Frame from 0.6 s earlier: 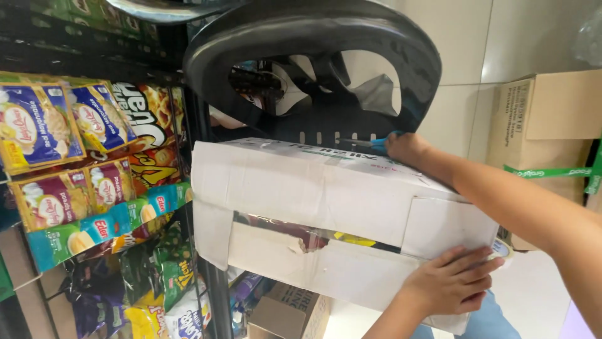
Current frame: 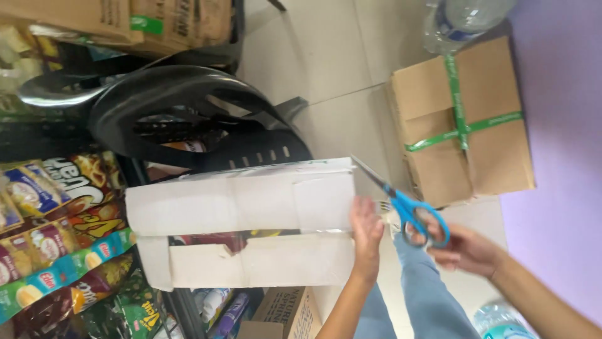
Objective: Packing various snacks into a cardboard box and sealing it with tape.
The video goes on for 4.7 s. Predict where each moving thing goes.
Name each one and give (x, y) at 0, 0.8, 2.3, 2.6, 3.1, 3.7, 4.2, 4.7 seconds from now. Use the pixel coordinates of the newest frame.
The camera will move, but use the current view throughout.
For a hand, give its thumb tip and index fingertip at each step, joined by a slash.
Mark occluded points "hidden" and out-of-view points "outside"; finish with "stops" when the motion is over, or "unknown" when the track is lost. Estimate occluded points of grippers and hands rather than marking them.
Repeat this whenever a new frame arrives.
blue-handled scissors: (403, 204) (438, 271) (502, 249) outside outside hidden hidden hidden
roll of yellowish clear tape: (384, 213) (400, 199) outside hidden outside hidden hidden hidden
left hand: (384, 225)/(360, 198) (423, 207)/(416, 195) (438, 329)/(441, 312) outside outside outside (322, 307)/(326, 296) (278, 316)/(282, 310)
right hand: (432, 223)/(411, 225) (431, 271)/(428, 264) (509, 284)/(521, 260) outside outside outside (370, 266)/(373, 251) (333, 238)/(361, 210)

